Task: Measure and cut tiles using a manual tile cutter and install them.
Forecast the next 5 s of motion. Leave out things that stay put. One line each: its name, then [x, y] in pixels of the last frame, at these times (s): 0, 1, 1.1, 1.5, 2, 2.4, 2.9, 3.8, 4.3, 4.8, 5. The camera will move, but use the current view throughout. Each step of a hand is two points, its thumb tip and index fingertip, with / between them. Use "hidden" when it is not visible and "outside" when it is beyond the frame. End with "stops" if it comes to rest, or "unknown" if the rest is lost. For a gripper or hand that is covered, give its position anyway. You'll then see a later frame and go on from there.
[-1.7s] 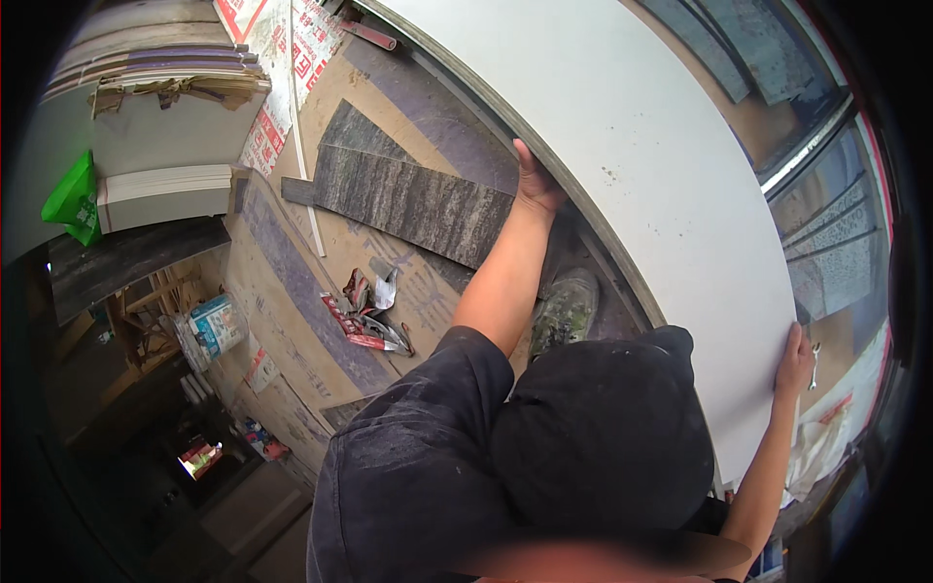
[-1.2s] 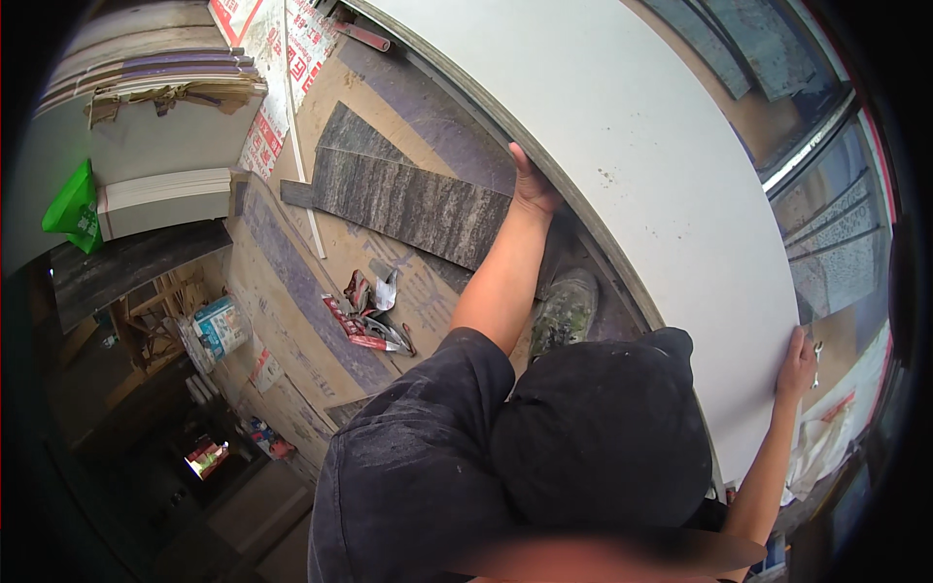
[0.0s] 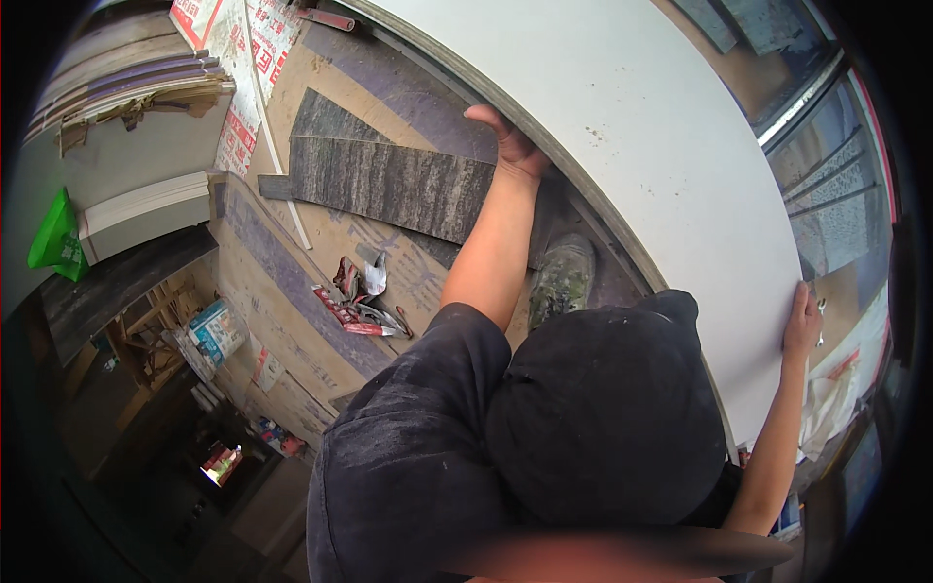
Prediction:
long white tile: [649, 131] [636, 173] [632, 172] [615, 153] [619, 144] [627, 126] [649, 104] [669, 145] [700, 187] stops
red tile cutter handle: hidden hidden hidden hidden hidden hidden hidden [796, 508] [796, 508] [739, 512] [737, 502]
left hand: [471, 115]/[533, 64] [439, 96]/[499, 61] [439, 97]/[488, 61] [433, 96]/[485, 65] [462, 102]/[522, 61] [453, 101]/[506, 63] [457, 100]/[535, 69] [499, 78]/[545, 66] [443, 108]/[464, 113] outside [866, 173]/[860, 151]
right hand: [801, 286]/[797, 300] [797, 283]/[791, 305] [798, 284]/[793, 305] [801, 283]/[797, 291] [803, 285]/[801, 285] [801, 284]/[797, 296] [810, 268]/[802, 285] [797, 252]/[792, 264] [820, 398]/[826, 400] [743, 531]/[734, 530] [742, 511]/[738, 498]

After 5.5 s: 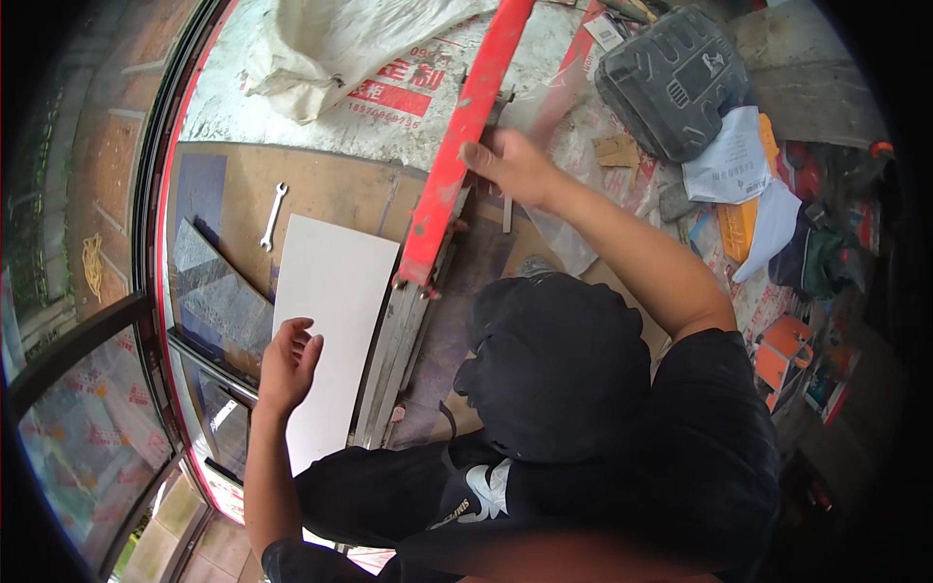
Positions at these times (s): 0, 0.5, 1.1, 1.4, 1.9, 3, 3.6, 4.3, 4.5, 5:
silver open-ended wrench: [273, 216] [273, 216] [273, 216] [273, 216] [273, 216] [264, 140] [250, 380] [289, 397] [293, 401] [296, 402]
red tile cutter handle: [466, 124] [526, 65] stops
left hand: [318, 341]/[308, 326] [362, 307]/[366, 318] [379, 304]/[383, 316] [379, 297]/[385, 305] [383, 279]/[388, 286] [386, 261]/[390, 266] [386, 265]/[388, 268] [383, 282]/[390, 286] stops
right hand: [469, 146]/[471, 167] [503, 235]/[505, 217] [513, 228]/[522, 219] [533, 212]/[545, 210] outside [302, 94]/[312, 92] [281, 297]/[302, 328] [316, 368]/[346, 360] [324, 378]/[353, 366] [330, 381]/[352, 366]

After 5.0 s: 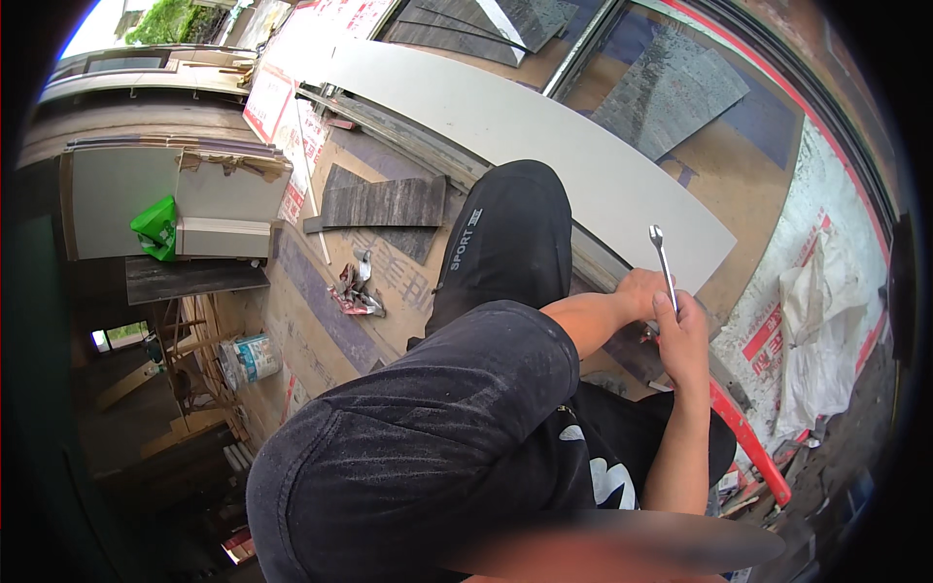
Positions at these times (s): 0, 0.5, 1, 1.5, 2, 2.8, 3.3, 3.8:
silver open-ended wrench: [668, 274] [667, 273] [669, 270] [666, 270] [663, 270] [653, 280] [748, 343] [734, 542]
right hand: [660, 294]/[657, 307] [659, 292]/[657, 303] [660, 289]/[658, 298] [658, 290]/[656, 304] [657, 289]/[656, 299] [649, 298]/[651, 299] [736, 377]/[719, 378] [746, 562]/[737, 552]

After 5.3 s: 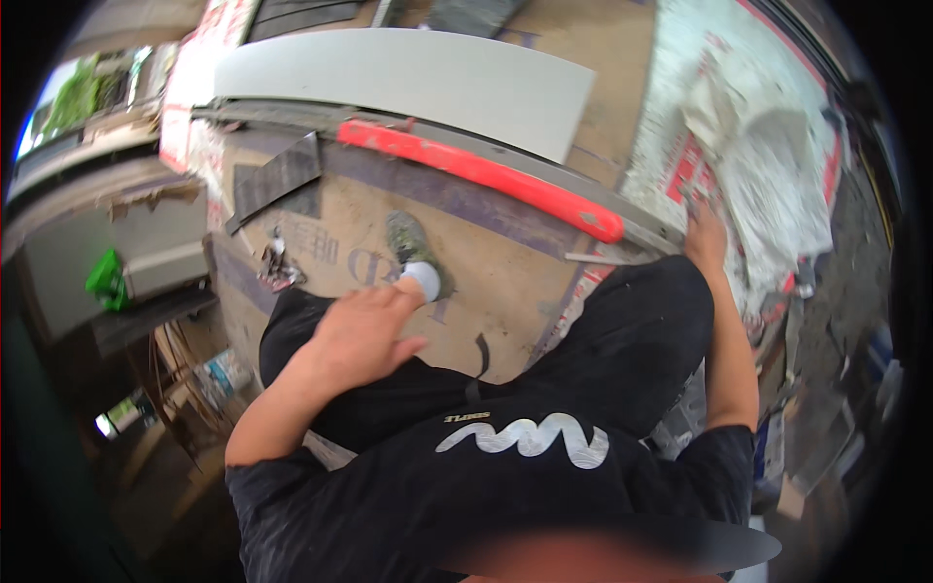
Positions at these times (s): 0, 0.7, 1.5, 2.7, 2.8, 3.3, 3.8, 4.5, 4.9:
silver open-ended wrench: [694, 201] hidden hidden [707, 291] [707, 289] [693, 275] stops
left hand: [423, 337]/[422, 298] [412, 534]/[387, 465] [442, 554]/[419, 480] [479, 335]/[483, 284] [481, 335]/[486, 283] [486, 358]/[493, 292] [480, 357]/[489, 289] [459, 340]/[474, 260] [459, 335]/[480, 257]
right hand: [694, 215]/[696, 205] [704, 203]/[704, 207] [703, 200]/[700, 208] [715, 306]/[714, 297] [714, 306]/[712, 295] [710, 292]/[703, 279] [693, 285]/[705, 294] [709, 300]/[706, 294] [708, 298]/[705, 293]

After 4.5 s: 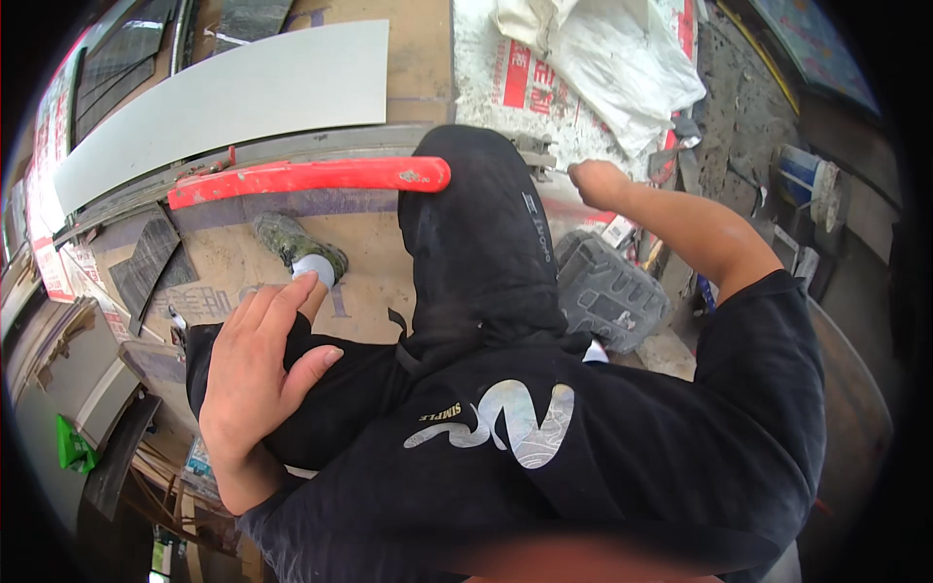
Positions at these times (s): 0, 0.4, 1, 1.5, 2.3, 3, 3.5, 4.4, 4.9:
silver open-ended wrench: [563, 172] [563, 170] [561, 173] [561, 172] [587, 171] [571, 156] [555, 154] [560, 156] [567, 155]
left hand: [334, 355]/[309, 278] [330, 352]/[310, 275] [329, 322]/[308, 248] [338, 326]/[315, 251] [359, 390]/[337, 311] [358, 385]/[331, 305] [357, 372]/[331, 293] [358, 379]/[327, 286] [349, 398]/[322, 301]
right hand: [588, 187]/[582, 182] [586, 185]/[581, 182] [586, 188]/[581, 184] [585, 185]/[582, 183] [593, 180]/[605, 186] [575, 159]/[584, 162] [563, 159]/[579, 164] [589, 170]/[587, 169] [585, 171]/[593, 170]

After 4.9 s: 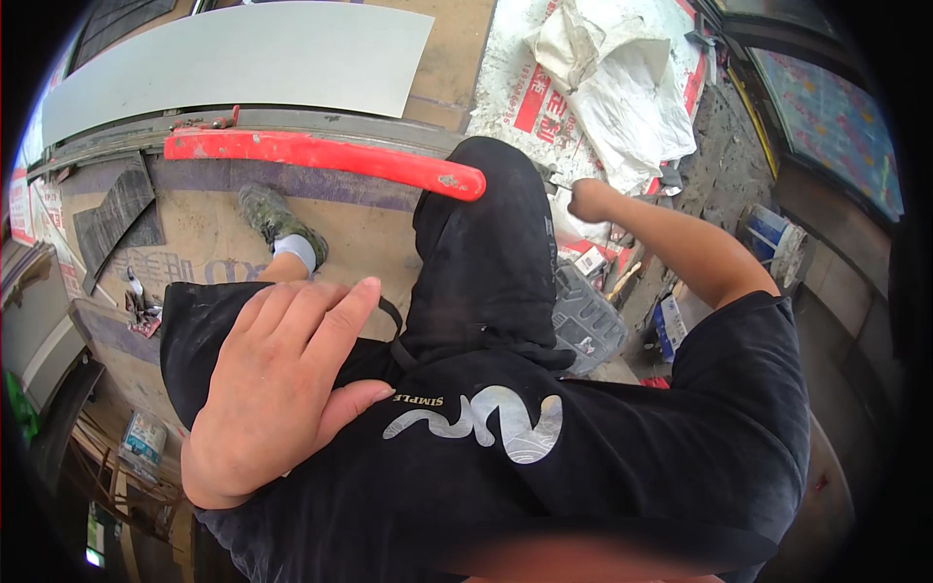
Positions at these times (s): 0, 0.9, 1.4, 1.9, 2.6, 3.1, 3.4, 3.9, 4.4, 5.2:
silver open-ended wrench: [563, 185] [564, 189] [547, 181] [592, 206] [559, 199] stops
left hand: [377, 400]/[367, 294] [377, 446]/[391, 338] [353, 325]/[347, 233] [386, 348]/[391, 261] [368, 362]/[367, 279] [370, 357]/[367, 274] [379, 351]/[372, 266] [376, 329]/[370, 253] [378, 345]/[372, 264] [371, 341]/[364, 263]
right hand: [578, 203]/[584, 203] [569, 201]/[584, 207] [546, 182]/[550, 185] [595, 216]/[597, 215] [574, 212]/[574, 209] [566, 208]/[573, 211] [553, 198]/[557, 199] [562, 194]/[566, 197] [573, 214]/[575, 215] [561, 205]/[572, 207]

